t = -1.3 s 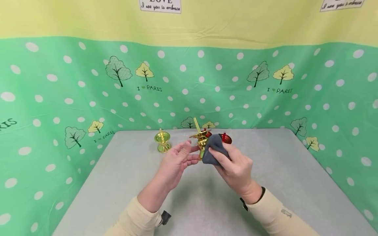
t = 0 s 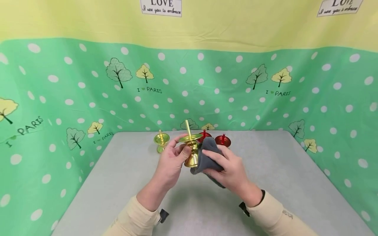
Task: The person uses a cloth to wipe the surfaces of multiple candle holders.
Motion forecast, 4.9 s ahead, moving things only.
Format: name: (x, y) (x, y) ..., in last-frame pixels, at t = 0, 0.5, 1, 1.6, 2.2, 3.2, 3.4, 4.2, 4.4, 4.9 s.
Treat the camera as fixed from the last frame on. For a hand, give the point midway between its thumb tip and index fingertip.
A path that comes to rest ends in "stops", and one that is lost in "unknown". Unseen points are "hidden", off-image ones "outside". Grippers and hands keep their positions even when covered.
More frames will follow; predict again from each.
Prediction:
dark gray cloth: (209, 161) (199, 163) (200, 163) (213, 162) (206, 157) (208, 171) (209, 171) (204, 166) (210, 163) (212, 169)
right hand: (200, 162) (191, 169) (193, 166) (204, 151) (198, 163) (197, 162) (197, 162) (196, 169) (201, 167) (201, 166)

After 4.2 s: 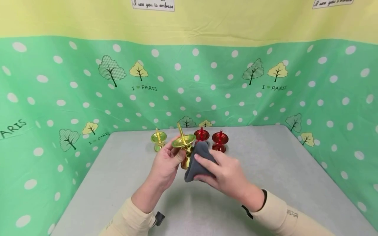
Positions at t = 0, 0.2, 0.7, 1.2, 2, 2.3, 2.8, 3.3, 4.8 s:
gold candle holder: (185, 146) (186, 148) (186, 148) (184, 147) (187, 151) (178, 151) (173, 149) (183, 138) (182, 137)
dark gray cloth: (200, 163) (206, 161) (208, 166) (195, 165) (215, 179) (221, 183) (259, 174) (266, 175) (252, 176)
left hand: (183, 142) (185, 143) (183, 141) (182, 144) (181, 144) (173, 145) (169, 146) (179, 136) (179, 137)
right hand: (193, 167) (197, 165) (198, 163) (189, 169) (202, 164) (209, 169) (249, 156) (257, 156) (243, 158)

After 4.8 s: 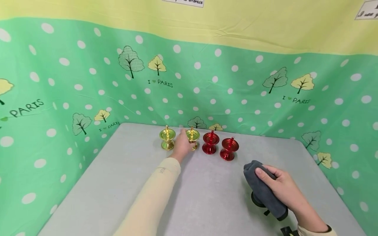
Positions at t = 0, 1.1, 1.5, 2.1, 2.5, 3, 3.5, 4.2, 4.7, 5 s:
gold candle holder: (168, 138) (168, 138) (168, 138) (168, 137) (166, 137) (167, 141) (168, 144) (184, 150) (200, 160) (200, 159)
dark gray cloth: (264, 189) (265, 191) (267, 192) (266, 192) (265, 193) (263, 193) (264, 193) (241, 170) (214, 156) (218, 155)
left hand: (189, 137) (156, 137) (162, 137) (162, 136) (161, 134) (163, 140) (166, 141) (186, 153) (205, 166) (204, 162)
right hand: (256, 169) (255, 171) (257, 172) (255, 172) (255, 172) (253, 172) (253, 172) (231, 164) (206, 161) (211, 159)

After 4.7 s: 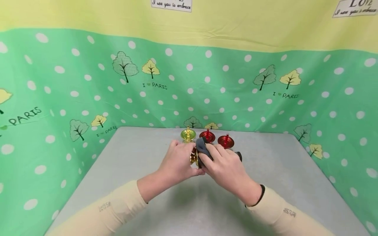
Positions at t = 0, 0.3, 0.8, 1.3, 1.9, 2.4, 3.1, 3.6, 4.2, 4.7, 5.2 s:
gold candle holder: (194, 156) (195, 155) (189, 154) (194, 166) (191, 161) (193, 161) (191, 167) (195, 156) (190, 165) (190, 166) (194, 157)
dark gray cloth: (208, 151) (212, 150) (222, 162) (213, 164) (210, 165) (212, 167) (211, 170) (208, 159) (213, 172) (213, 172) (209, 177)
left hand: (200, 162) (199, 159) (191, 149) (196, 154) (191, 154) (193, 154) (191, 155) (192, 149) (189, 159) (189, 162) (193, 158)
right hand: (200, 157) (206, 155) (214, 156) (203, 166) (199, 167) (201, 167) (199, 170) (199, 161) (200, 161) (199, 157) (202, 154)

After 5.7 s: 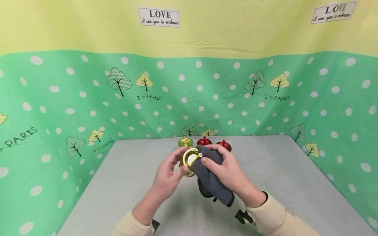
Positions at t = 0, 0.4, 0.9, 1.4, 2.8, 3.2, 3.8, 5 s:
gold candle holder: (191, 161) (192, 174) (195, 187) (190, 155) (190, 153) (191, 156) (189, 154) (185, 149)
dark gray cloth: (210, 174) (216, 174) (205, 166) (212, 169) (205, 171) (206, 172) (208, 174) (199, 165)
left hand: (189, 160) (194, 171) (197, 177) (187, 151) (185, 149) (186, 149) (184, 148) (181, 145)
right hand: (199, 156) (200, 161) (196, 167) (206, 157) (197, 160) unknown

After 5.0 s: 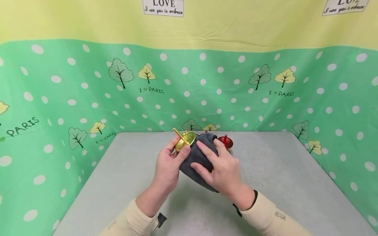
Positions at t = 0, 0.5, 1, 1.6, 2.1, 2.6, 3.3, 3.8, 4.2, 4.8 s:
dark gray cloth: (201, 161) (200, 162) (202, 158) (201, 161) (202, 157) (206, 153) (206, 159) (204, 160) (204, 159) (209, 155)
right hand: (192, 157) (193, 155) (192, 153) (194, 154) (191, 150) (197, 145) (197, 151) (193, 156) (192, 154) (196, 147)

